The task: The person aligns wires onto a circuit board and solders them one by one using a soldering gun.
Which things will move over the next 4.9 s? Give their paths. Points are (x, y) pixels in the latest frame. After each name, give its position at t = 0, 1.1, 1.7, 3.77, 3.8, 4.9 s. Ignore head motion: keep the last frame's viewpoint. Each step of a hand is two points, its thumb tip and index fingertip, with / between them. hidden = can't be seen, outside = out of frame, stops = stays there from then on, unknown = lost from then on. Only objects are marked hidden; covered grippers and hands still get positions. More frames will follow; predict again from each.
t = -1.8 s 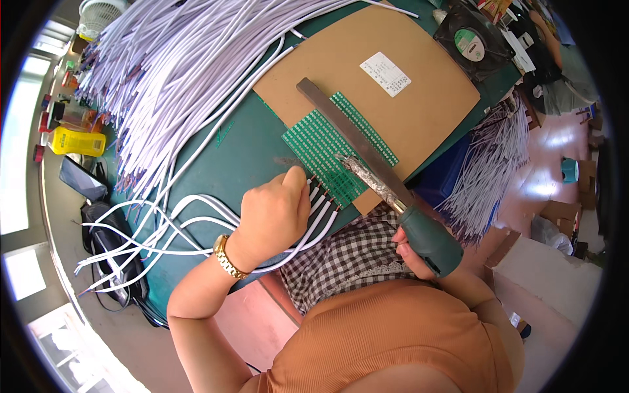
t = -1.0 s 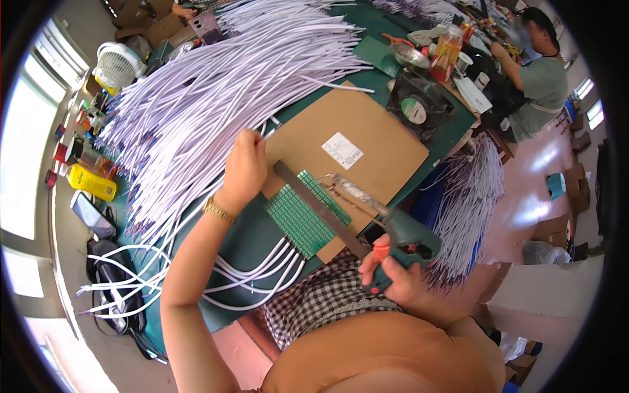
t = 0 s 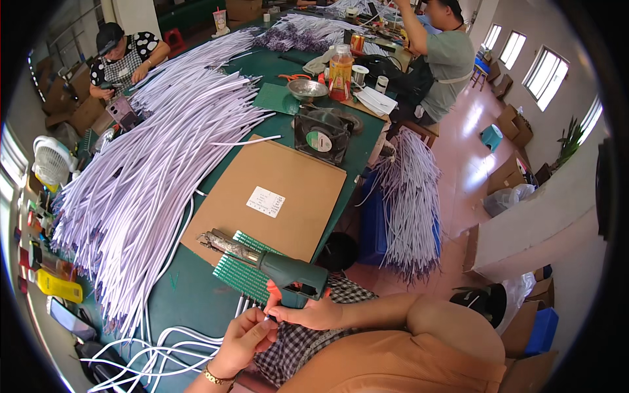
green soldering gun: (275, 267) (286, 263) (321, 295) (340, 286) (342, 284) (339, 241)
left hand: (269, 322)/(269, 326) (224, 298)/(220, 299) (234, 297)/(227, 301) (237, 296)/(232, 298) (237, 295)/(232, 298) (167, 252)/(164, 251)
right hand: (274, 314)/(268, 295) (296, 309)/(283, 281) (323, 323)/(307, 310) (333, 316)/(322, 304) (331, 315)/(321, 303) (334, 282)/(327, 261)

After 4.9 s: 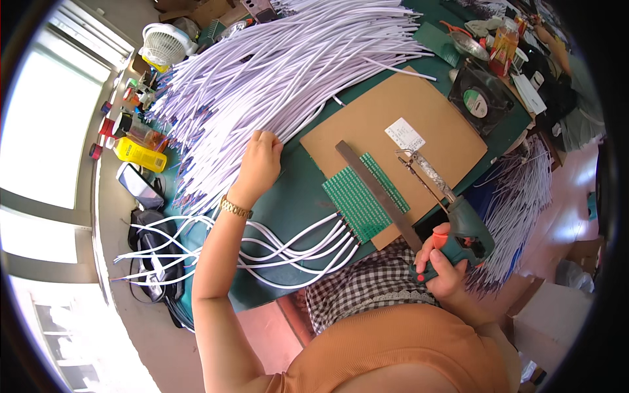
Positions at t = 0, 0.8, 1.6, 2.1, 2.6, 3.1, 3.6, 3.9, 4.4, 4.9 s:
green soldering gun: (460, 213) (466, 196) (458, 180) (451, 190) (429, 186) (378, 177) (401, 190) (398, 195) (404, 201) (372, 196)
white cable: (280, 135) (208, 65) (253, 181) (264, 168) (226, 233) (228, 254) (230, 252) (229, 252) (229, 246) (256, 254)
left hand: (280, 147)/(276, 144) (169, 75)/(157, 95) (253, 185)/(240, 162) (277, 151)/(276, 143) (333, 193)/(337, 208) (340, 237)/(345, 249) (346, 243)/(341, 246) (344, 247)/(339, 246) (351, 251)/(349, 241) (342, 246)/(341, 246)
right hand: (434, 252)/(439, 226) (440, 236)/(444, 212) (434, 220)/(435, 196) (428, 232)/(428, 209) (411, 238)/(408, 210) (351, 238)/(361, 197) (361, 240)/(374, 205) (363, 240)/(368, 213) (369, 243)/(375, 214) (355, 247)/(356, 232)

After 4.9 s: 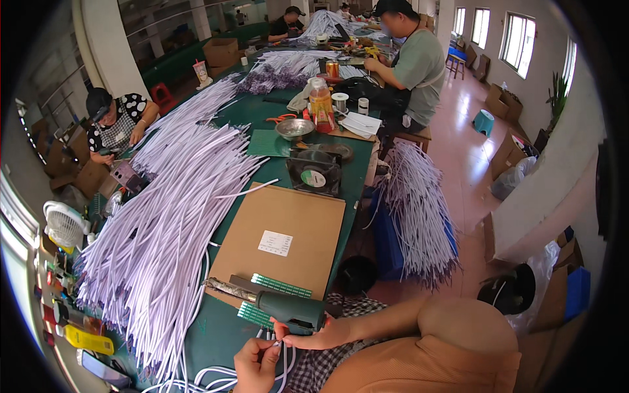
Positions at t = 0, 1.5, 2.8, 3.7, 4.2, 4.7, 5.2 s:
green soldering gun: (272, 303) (270, 311) (275, 307) (283, 303) (281, 311) (289, 311) (286, 312)
white cable: (221, 385) (221, 382) (225, 382) (224, 381) (224, 381) (229, 381) (233, 377)
left hand: (278, 347)/(277, 348) (291, 348)/(285, 352) (285, 346)/(281, 351) (288, 344)/(285, 350) (293, 346)/(290, 351) stops
right hand: (287, 343)/(279, 333) (289, 342)/(288, 334) (291, 344)/(286, 329) (293, 339)/(288, 328) (297, 345)/(293, 337) (304, 340)/(300, 334) (300, 343)/(298, 336)

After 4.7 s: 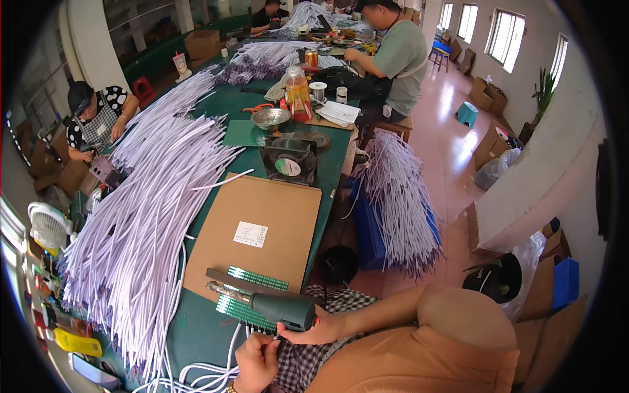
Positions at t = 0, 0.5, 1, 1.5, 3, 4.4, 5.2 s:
right hand: (283, 335)/(280, 329) (280, 337)/(277, 330) (289, 314)/(271, 318) (280, 319)/(273, 320) (282, 323)/(277, 315) (279, 340)/(275, 328) (280, 335)/(279, 329)

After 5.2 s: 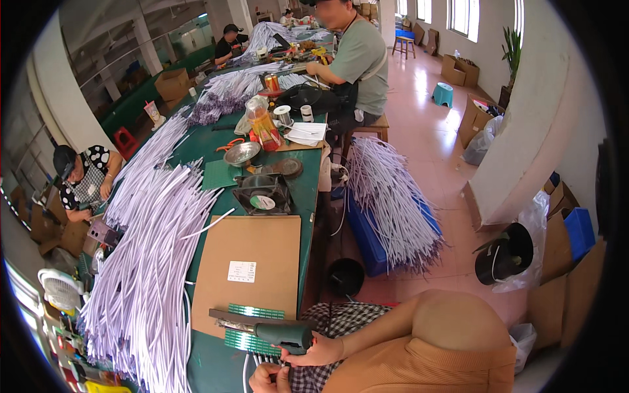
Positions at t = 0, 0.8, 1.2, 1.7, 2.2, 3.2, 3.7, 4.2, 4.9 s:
green soldering gun: (268, 332) (285, 326) (302, 332) (320, 330) (313, 333) (318, 330) (319, 313) (327, 312) (306, 273)
left hand: (285, 367)/(282, 371) (288, 370)/(280, 373) (239, 357)/(235, 360) (244, 353)/(240, 358) (245, 354)/(240, 359) (245, 352)/(241, 358) (244, 351)/(240, 356) (242, 367)/(226, 360) (97, 336)/(96, 332)
right hand: (287, 359)/(284, 354) (297, 359)/(281, 344) (310, 358)/(299, 351) (332, 353)/(315, 346) (325, 356)/(322, 353) (328, 352)/(319, 349) (329, 340)/(315, 331) (329, 339)/(320, 327) (318, 306)/(308, 293)

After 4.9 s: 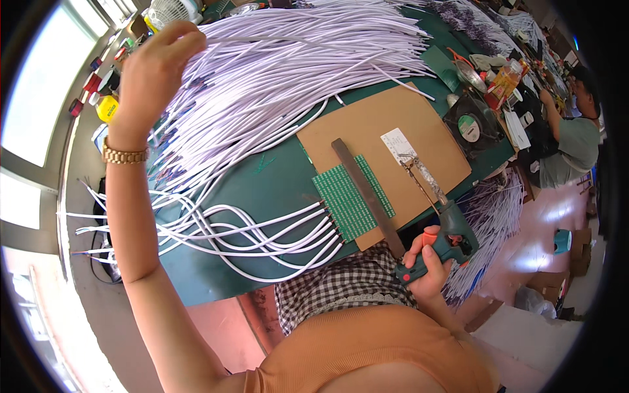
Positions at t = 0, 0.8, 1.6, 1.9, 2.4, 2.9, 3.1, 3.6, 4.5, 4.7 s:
green soldering gun: (451, 216) (444, 208) (401, 185) (398, 185) (392, 181) (384, 238) (382, 247) (376, 250) (375, 249) (380, 254)
white cable: (236, 40) (216, 141) (231, 245) (235, 245) (232, 243) (223, 244) stops
left hand: (191, 49)/(196, 45) (266, 123)/(266, 120) (327, 247)/(329, 241) (325, 244)/(326, 239) (310, 220)/(313, 214) (305, 197)/(302, 194) stops
right hand: (427, 247)/(429, 228) (424, 244)/(426, 222) (350, 239)/(370, 200) (346, 240)/(368, 198) (351, 232)/(369, 197) (364, 276)/(366, 246) (365, 281)/(365, 258) (362, 276)/(363, 273) (361, 273)/(362, 270) (365, 276)/(365, 267)

